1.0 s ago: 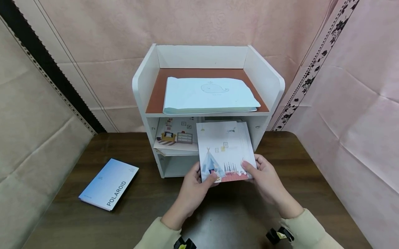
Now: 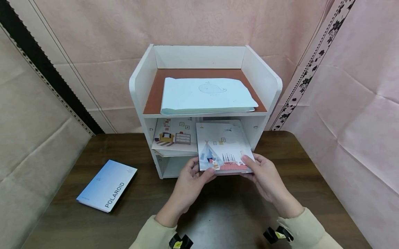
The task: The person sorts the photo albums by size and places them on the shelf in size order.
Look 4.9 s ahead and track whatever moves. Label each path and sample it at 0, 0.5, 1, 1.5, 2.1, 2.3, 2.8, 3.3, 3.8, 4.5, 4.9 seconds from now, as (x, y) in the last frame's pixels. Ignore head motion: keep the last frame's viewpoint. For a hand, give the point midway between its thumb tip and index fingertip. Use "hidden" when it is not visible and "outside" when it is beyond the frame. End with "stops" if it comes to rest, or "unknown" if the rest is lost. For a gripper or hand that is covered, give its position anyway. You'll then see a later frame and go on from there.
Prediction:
stack of white photo albums with tent illustration: (224, 146) (226, 146) (224, 142) (223, 136) stops
left hand: (209, 162) (207, 164) (209, 162) (210, 159) (211, 153) (211, 154) (204, 171) (177, 183) (143, 179) (118, 176) (109, 175)
right hand: (243, 155) (243, 161) (243, 158) (240, 155) (238, 152) (239, 152) (231, 164) (214, 172) (193, 176) (160, 188) (150, 195)

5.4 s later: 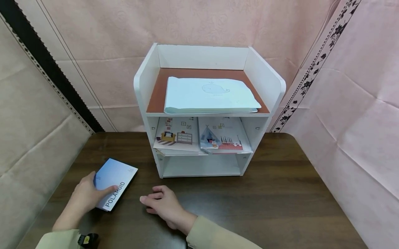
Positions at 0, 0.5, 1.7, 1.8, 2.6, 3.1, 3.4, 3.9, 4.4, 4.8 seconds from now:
blue Polaroid photo album: (110, 184) (115, 186) (123, 192) (124, 193) (140, 196) (163, 197) (177, 195) (185, 189) (186, 180) (189, 176)
left hand: (103, 179) (105, 182) (109, 194) (110, 196) (126, 192) (150, 196) (163, 191) (172, 184) (173, 176) (175, 180)
right hand: (145, 193) (135, 197) (138, 197) (139, 197) (153, 191) (175, 190) (189, 187) (197, 185) (197, 187) (200, 181)

